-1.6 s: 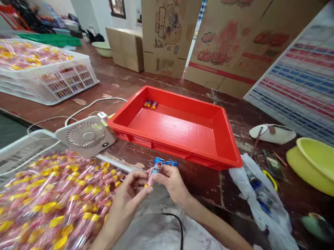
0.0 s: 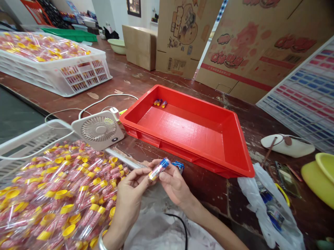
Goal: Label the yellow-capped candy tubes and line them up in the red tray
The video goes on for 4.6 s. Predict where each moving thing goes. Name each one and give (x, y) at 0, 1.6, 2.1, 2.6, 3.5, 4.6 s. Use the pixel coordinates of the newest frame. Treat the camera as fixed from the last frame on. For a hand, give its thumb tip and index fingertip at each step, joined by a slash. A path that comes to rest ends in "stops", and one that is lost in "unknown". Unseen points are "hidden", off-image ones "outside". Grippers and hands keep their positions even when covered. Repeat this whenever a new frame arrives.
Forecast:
yellow-capped candy tube: (158, 171) (170, 106) (164, 104) stops
blue printed label sleeve: (163, 165) (171, 104) (165, 103) stops
right hand: (159, 176)/(154, 163) (170, 102)/(170, 105) (163, 101)/(165, 103) (174, 106)/(177, 110) (182, 168)/(182, 178) (178, 162)/(178, 164)

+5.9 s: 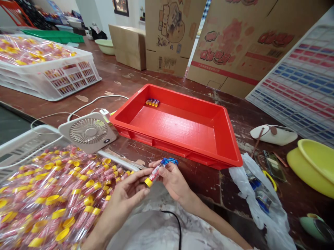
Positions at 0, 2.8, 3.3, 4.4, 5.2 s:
yellow-capped candy tube: (153, 176) (160, 104) stops
blue printed label sleeve: (161, 166) (161, 103) stops
blue printed label sleeve: hidden (167, 162) (170, 166) (175, 166) (166, 162)
right hand: (158, 169)/(155, 167) (170, 113)/(172, 117) (171, 164)/(176, 169) (175, 165)/(177, 172) (167, 160)/(166, 161)

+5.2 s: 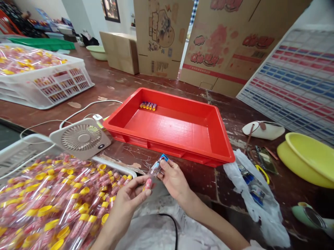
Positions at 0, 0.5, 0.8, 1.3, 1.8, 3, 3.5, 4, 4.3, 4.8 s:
yellow-capped candy tube: (149, 183) (149, 181) (149, 177) (148, 177) (146, 176) (164, 104) (157, 108) stops
blue printed label sleeve: (160, 163) (155, 164) (155, 169) (153, 170) (151, 170) (166, 100) (158, 107) stops
left hand: (152, 188)/(151, 177) (152, 189)/(145, 180) (150, 187)/(144, 178) (146, 182)/(146, 176) (143, 181)/(142, 177) unknown
right hand: (161, 161)/(161, 162) (151, 171)/(149, 169) (147, 177)/(146, 173) (148, 177)/(146, 173) (144, 178)/(144, 176) (160, 109)/(162, 109) (156, 104)/(158, 106) (161, 108)/(162, 110) (172, 160)/(175, 166) (171, 164)/(173, 171)

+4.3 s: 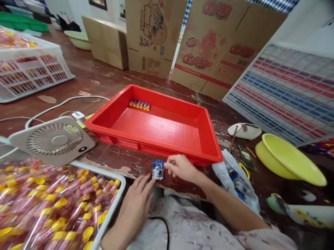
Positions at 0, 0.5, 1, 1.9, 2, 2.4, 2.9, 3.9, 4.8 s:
yellow-capped candy tube: hidden hidden hidden (151, 171) (150, 172) (149, 175) (151, 191) (145, 187) (144, 180)
blue printed label sleeve: (158, 170) (160, 168) (164, 168) (159, 169) (159, 170) (168, 165) (162, 167) (152, 172) (148, 173)
left hand: (149, 192)/(156, 179) (151, 189)/(157, 174) (117, 186)/(121, 186) (151, 171)/(152, 168) (153, 171)/(153, 168) (147, 169)/(146, 168) (155, 195)/(154, 188) (150, 191)/(142, 183) (140, 184)/(138, 181)
right hand: (164, 163)/(167, 168) (162, 166)/(164, 173) (167, 166)/(169, 169) (163, 166)/(162, 169) (164, 166)/(163, 169) (170, 162)/(169, 163) (165, 166)/(163, 166) (149, 181)/(144, 179) (142, 184)/(139, 180)

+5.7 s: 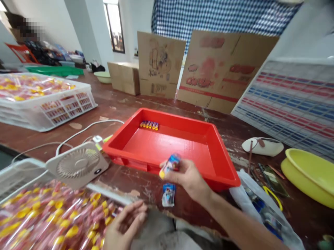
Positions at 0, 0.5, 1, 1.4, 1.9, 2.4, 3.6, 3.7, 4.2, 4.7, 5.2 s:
yellow-capped candy tube: (168, 168) (160, 126) stops
yellow-capped candy tube: hidden hidden hidden hidden hidden hidden (151, 214) (150, 213) (149, 209) (147, 209) (151, 199)
blue printed label sleeve: (172, 163) (161, 124) stops
blue printed label sleeve: (169, 195) (169, 195) (169, 195) (169, 195) (170, 188) (174, 187) (158, 192) (157, 192) (158, 196) (154, 199) (158, 190)
right hand: (161, 169)/(160, 163) (159, 123)/(160, 125) (161, 125)/(163, 128) (173, 189)/(177, 196) (174, 185)/(179, 197) (176, 187)/(181, 198) (156, 197)/(155, 196) (154, 201)/(151, 199) (154, 205)/(151, 200) (148, 210)/(144, 205) (150, 200)/(149, 193)

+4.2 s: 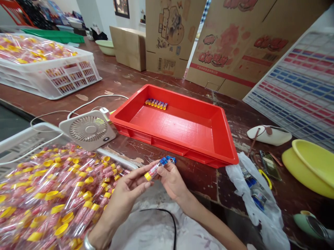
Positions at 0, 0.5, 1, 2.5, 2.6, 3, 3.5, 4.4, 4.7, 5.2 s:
yellow-capped candy tube: (153, 172) (151, 171) (155, 164) (168, 107) stops
yellow-capped candy tube: hidden hidden hidden hidden hidden hidden hidden hidden (136, 174) (158, 174)
blue printed label sleeve: (161, 164) (157, 166) (161, 158) (169, 105) stops
blue printed label sleeve: hidden hidden hidden (169, 163) (169, 163) (169, 163) (171, 163) (178, 160) (176, 159) (170, 160)
left hand: (153, 182)/(154, 164) (149, 174)/(148, 169) (146, 172)/(144, 162) unknown
right hand: (158, 168)/(155, 166) (152, 172)/(148, 169) (154, 163)/(153, 159) (171, 102)/(172, 105) (173, 105)/(175, 108) (175, 161)/(178, 168) (177, 160)/(178, 169) (179, 159)/(179, 163) (175, 157)/(174, 160) (171, 158)/(169, 159)

